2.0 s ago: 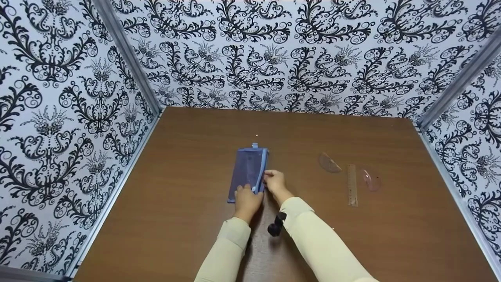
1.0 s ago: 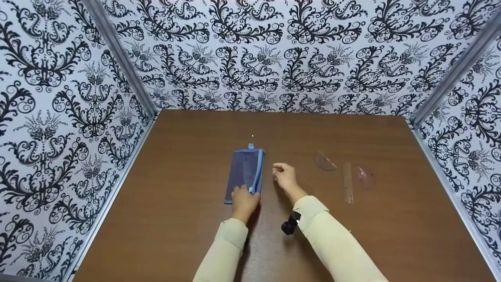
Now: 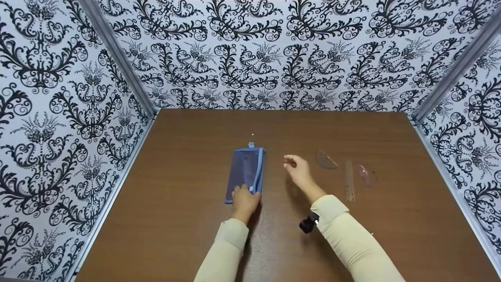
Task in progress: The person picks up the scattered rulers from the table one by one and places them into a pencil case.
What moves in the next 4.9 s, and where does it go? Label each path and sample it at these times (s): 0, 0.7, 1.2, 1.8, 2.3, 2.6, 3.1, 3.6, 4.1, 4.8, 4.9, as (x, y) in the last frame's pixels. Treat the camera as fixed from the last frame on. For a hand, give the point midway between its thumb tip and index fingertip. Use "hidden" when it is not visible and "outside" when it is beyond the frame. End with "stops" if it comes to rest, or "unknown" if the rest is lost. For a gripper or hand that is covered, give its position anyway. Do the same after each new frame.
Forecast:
right hand: (286, 164) (293, 163) (301, 164) (310, 163) (316, 161) (320, 160) (326, 158) stops

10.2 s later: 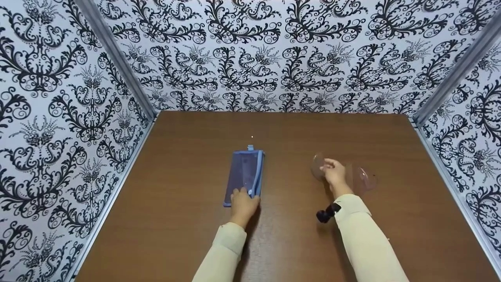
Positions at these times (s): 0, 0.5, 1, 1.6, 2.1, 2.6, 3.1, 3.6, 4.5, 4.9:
clear grayish protractor: (319, 166) (313, 167) (308, 169) (300, 172) (294, 173) (288, 175) (282, 177) (274, 178) (266, 182) (262, 182)
right hand: (324, 166) (319, 167) (314, 170) (306, 173) (300, 173) (294, 175) (288, 177) (280, 179) (269, 182) unknown

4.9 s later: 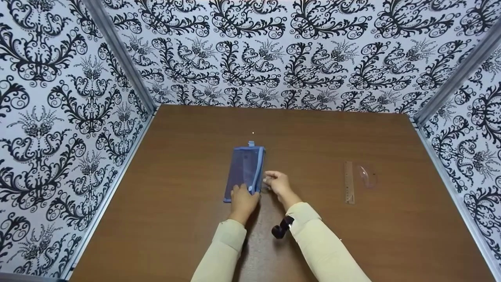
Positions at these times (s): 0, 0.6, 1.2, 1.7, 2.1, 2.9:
clear grayish protractor: (263, 178) (258, 178) (255, 178) (253, 177) (252, 177) (249, 176)

